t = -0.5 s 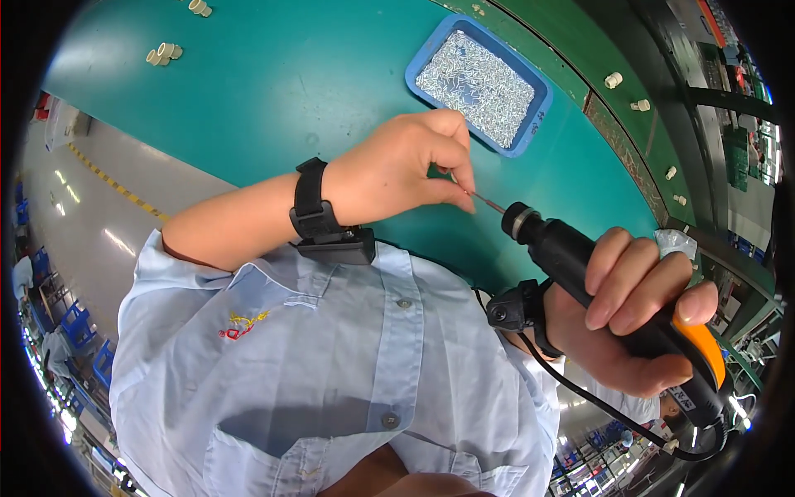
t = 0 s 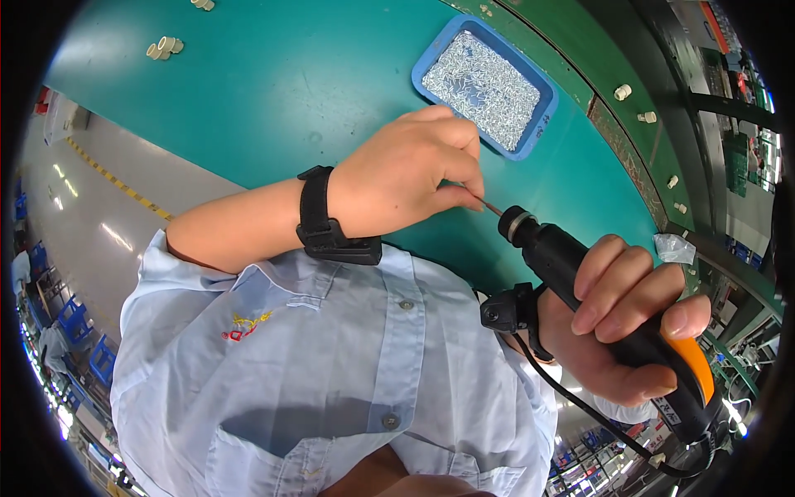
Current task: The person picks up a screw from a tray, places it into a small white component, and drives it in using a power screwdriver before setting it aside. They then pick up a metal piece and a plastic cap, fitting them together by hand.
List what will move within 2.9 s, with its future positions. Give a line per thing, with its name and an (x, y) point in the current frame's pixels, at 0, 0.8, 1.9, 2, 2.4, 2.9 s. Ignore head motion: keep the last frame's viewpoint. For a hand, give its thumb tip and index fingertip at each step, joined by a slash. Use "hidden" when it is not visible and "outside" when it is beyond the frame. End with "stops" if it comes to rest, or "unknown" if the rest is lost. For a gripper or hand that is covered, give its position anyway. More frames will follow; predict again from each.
black and orange power screwdriver: (620, 296) (620, 269) (609, 194) (621, 216) (642, 271) (642, 278)
left hand: (470, 204)/(476, 196) (470, 190)/(480, 168) (465, 185)/(477, 170) (466, 184)/(478, 170) (489, 124)/(486, 110) (506, 141)/(508, 136)

